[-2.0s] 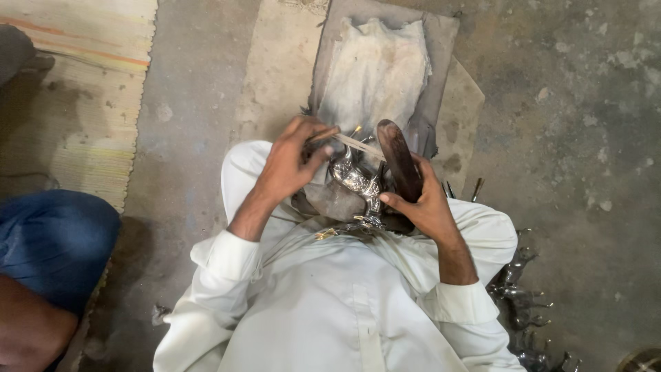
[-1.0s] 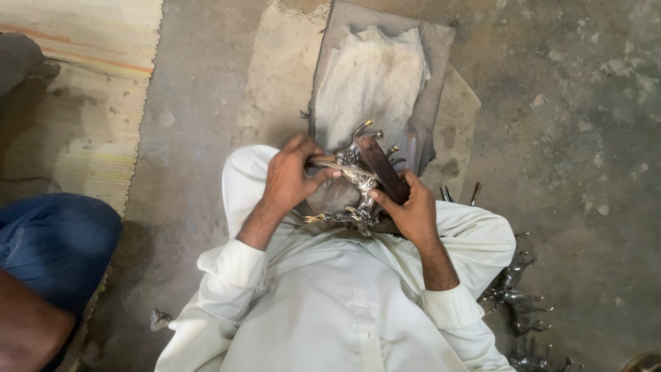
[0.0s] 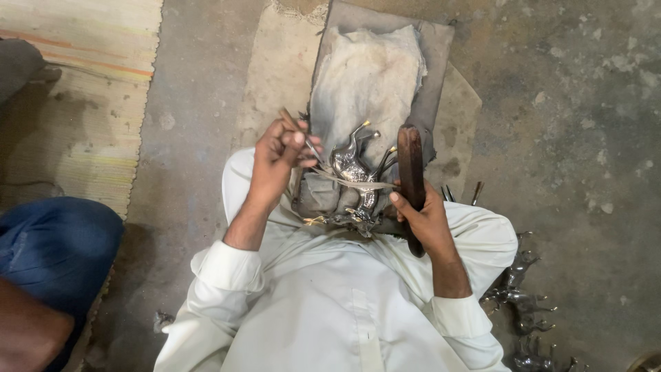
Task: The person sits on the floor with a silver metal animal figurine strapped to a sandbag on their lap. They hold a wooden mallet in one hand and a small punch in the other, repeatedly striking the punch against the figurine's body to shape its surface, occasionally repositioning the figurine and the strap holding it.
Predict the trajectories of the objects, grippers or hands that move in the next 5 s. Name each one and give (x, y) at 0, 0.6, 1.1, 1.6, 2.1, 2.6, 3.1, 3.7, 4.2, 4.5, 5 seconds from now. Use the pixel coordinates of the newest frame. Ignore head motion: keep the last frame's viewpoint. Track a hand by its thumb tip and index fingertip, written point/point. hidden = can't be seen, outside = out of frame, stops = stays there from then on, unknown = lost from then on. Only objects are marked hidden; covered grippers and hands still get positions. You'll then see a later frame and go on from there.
dark wooden mallet bar: (412, 188) (434, 169) (422, 95) (456, 104) (436, 78) (452, 94) (458, 100) (442, 95) (449, 99) (450, 105) (451, 106)
small metal punch: (302, 135) (347, 120) (357, 130) (360, 130) (358, 135) (356, 132) (356, 133) (357, 136) (357, 139) (356, 141) (354, 144)
left hand: (300, 137)/(304, 130) (359, 145)/(354, 124) (363, 151)/(355, 129) (364, 151)/(358, 129) (364, 153)/(354, 132) (361, 152)/(354, 131) (361, 154)/(354, 130) (361, 154)/(355, 133) (357, 156)/(353, 134) stops
right hand: (391, 196)/(395, 186) (418, 184)/(417, 167) (423, 123)/(432, 98) (446, 117)/(433, 85) (439, 102)/(450, 81) (447, 108)/(441, 84) (453, 114)/(454, 90) (456, 120)/(460, 99) (455, 123)/(462, 102) (457, 127)/(462, 104) (457, 128)/(464, 104)

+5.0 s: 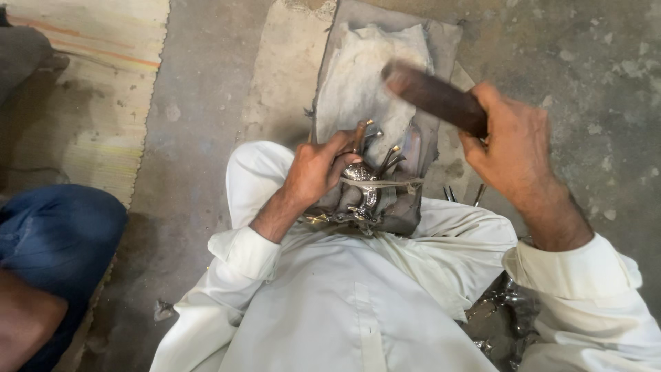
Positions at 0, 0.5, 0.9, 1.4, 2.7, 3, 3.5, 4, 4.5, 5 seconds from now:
dark wooden mallet bar: (456, 107) (462, 111) (479, 135) (480, 143) (437, 145) (462, 133) (467, 144) (476, 126) (464, 142) (453, 153)
small metal punch: (357, 142) (354, 145) (351, 152) (345, 156) (381, 130) (383, 129) (385, 129) (386, 131) (387, 132) (377, 113)
left hand: (358, 156)/(355, 133) (356, 158)/(356, 133) (357, 163)/(353, 146) (348, 165)/(349, 153) (373, 152)/(379, 131) (374, 154)/(380, 130) (374, 153)/(383, 131) (374, 153)/(381, 132) (374, 153)/(383, 132) (376, 141)/(382, 119)
right hand: (462, 130)/(470, 106) (463, 130)/(474, 109) (471, 143)/(467, 126) (475, 156)/(466, 136) (426, 173)/(437, 158) (444, 153)/(460, 142) (458, 157)/(468, 135) (463, 152)/(478, 138) (460, 159)/(470, 143) (447, 173)/(460, 163)

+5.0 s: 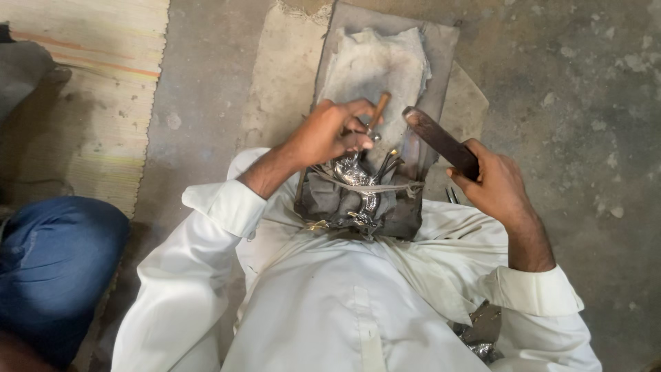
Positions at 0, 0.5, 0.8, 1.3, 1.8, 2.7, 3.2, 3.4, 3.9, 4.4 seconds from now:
dark wooden mallet bar: (454, 153) (463, 136) (451, 120) (440, 73) (447, 80) (450, 79) (448, 103) (439, 107) (451, 88) (449, 90)
small metal punch: (376, 116) (364, 113) (346, 120) (345, 119) (346, 119) (350, 118) (341, 145) (338, 144) (340, 141) (343, 141)
left hand: (375, 144)/(381, 121) (363, 137)/(362, 117) (357, 138)/(342, 120) (357, 135)/(341, 123) (359, 136)/(343, 120) (361, 138)/(347, 119) (354, 157)/(339, 149) (353, 155)/(335, 150) (355, 151)/(339, 143) (355, 153)/(339, 142)
right hand: (449, 174)/(462, 164) (457, 149)/(460, 128) (439, 132)/(447, 114) (434, 95)/(413, 59) (438, 93)/(417, 62) (437, 92)/(422, 64) (447, 121)/(438, 94) (434, 115)/(426, 93) (443, 109)/(433, 80) (447, 105)/(444, 79)

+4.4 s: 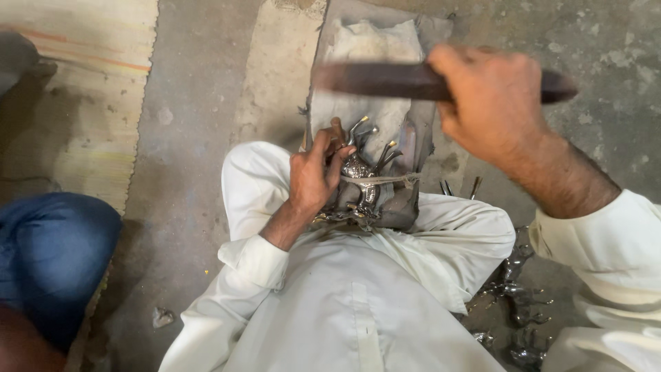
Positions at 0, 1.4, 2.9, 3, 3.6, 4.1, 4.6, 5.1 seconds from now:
dark wooden mallet bar: (444, 83) (429, 78) (467, 110) (453, 95) (435, 142) (437, 183) (434, 124) (476, 116)
small metal punch: (339, 135) (349, 133) (354, 132) (354, 133) (282, 123) (313, 133) (341, 139) (341, 137)
left hand: (350, 147)/(335, 136) (354, 148)/(344, 130) (356, 149)/(353, 128) (356, 149)/(351, 125) (306, 139)/(294, 122) (329, 155)/(321, 131) (347, 149)/(340, 132) (350, 147)/(342, 133)
right hand: (442, 97)/(439, 71) (426, 106)/(442, 89) (462, 122)/(456, 99) (451, 117)/(462, 98) (433, 171)/(440, 157) (418, 195)/(420, 184) (432, 140)/(445, 114) (457, 123)/(439, 101)

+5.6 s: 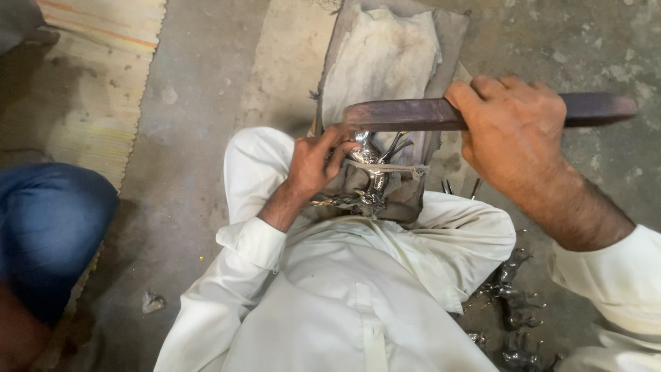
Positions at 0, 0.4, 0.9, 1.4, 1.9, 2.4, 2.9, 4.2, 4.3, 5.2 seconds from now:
dark wooden mallet bar: (490, 113) (486, 114) (467, 101) (490, 121) (484, 84) (484, 110) (482, 104) (495, 97) (485, 96) (463, 105)
small metal punch: (349, 133) (352, 133) (352, 135) (346, 142) (344, 137) (342, 136) (340, 136) (340, 136) (343, 134) (332, 121)
left hand: (354, 143)/(350, 126) (349, 144)/(352, 126) (349, 146)/(352, 129) (347, 149)/(349, 145) (342, 145)/(346, 132) (338, 146)/(345, 142) (338, 140)/(341, 139) (348, 144)/(344, 135) (347, 145)/(345, 134) (349, 140)/(343, 121)
right hand: (471, 120)/(463, 100) (469, 118)/(468, 100) (467, 116)/(472, 99) (467, 120)/(460, 103) (474, 103)/(488, 83) (463, 110)/(448, 98) (459, 111)/(449, 99) (457, 101)/(446, 87) (462, 105)/(448, 84) (450, 116)/(442, 93)

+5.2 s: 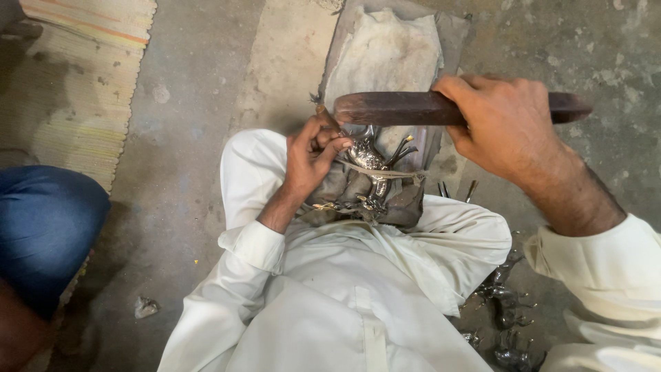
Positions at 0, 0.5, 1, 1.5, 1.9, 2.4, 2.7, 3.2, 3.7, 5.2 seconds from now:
dark wooden mallet bar: (463, 109) (480, 62) (466, 62) (454, 57) (468, 80) (497, 90) (478, 86) (465, 75) (500, 86) (464, 85)
small metal punch: (329, 122) (334, 120) (336, 120) (335, 121) (344, 133) (344, 134) (348, 130) stops
left hand: (347, 141)/(340, 122) (351, 138)/(341, 121) (351, 141)/(343, 122) (347, 141)/(343, 124) (354, 148)/(349, 128) (354, 146)/(348, 129) (349, 145)/(350, 125) (359, 144)/(350, 128) stops
right hand: (449, 120)/(442, 96) (439, 76)/(425, 56) (436, 75)/(421, 48) (443, 76)/(428, 48) (456, 97)/(443, 68) (471, 99)/(454, 82) (468, 99)/(451, 79) (469, 95)/(456, 70) (474, 96)/(462, 76) (470, 104)/(459, 83)

